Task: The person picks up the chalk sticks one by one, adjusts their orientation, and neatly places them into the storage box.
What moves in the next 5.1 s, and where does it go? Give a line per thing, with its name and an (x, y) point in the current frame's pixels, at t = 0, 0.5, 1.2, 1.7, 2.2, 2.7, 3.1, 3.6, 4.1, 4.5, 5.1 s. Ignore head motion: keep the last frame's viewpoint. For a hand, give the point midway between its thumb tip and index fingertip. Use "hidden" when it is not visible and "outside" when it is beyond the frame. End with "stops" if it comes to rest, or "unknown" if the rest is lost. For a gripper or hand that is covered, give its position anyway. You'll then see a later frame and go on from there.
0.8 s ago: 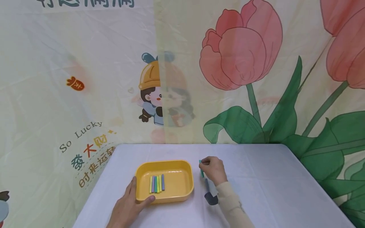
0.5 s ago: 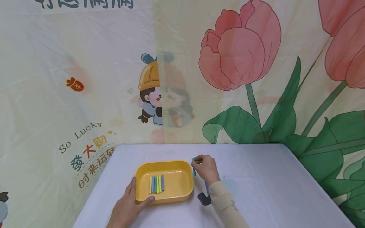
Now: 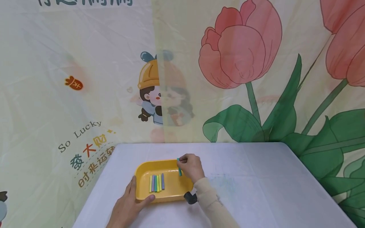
teal chalk stick: (180, 168) (172, 176) (167, 183) stops
right hand: (177, 163) (169, 172) (163, 180) (162, 179) (168, 172) (182, 165) (199, 168) (208, 181) stops

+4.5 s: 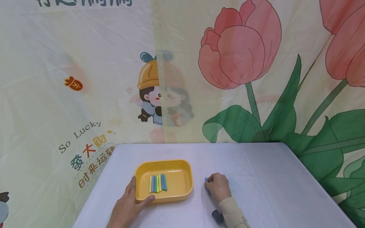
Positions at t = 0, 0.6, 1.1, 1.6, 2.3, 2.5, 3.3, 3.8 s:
blue chalk stick: (207, 186) (207, 184) (201, 180) (193, 171) (173, 170) (169, 173) (168, 182) (167, 182)
right hand: (206, 185) (206, 183) (200, 179) (191, 168) (171, 167) (167, 170) (166, 180) (169, 165)

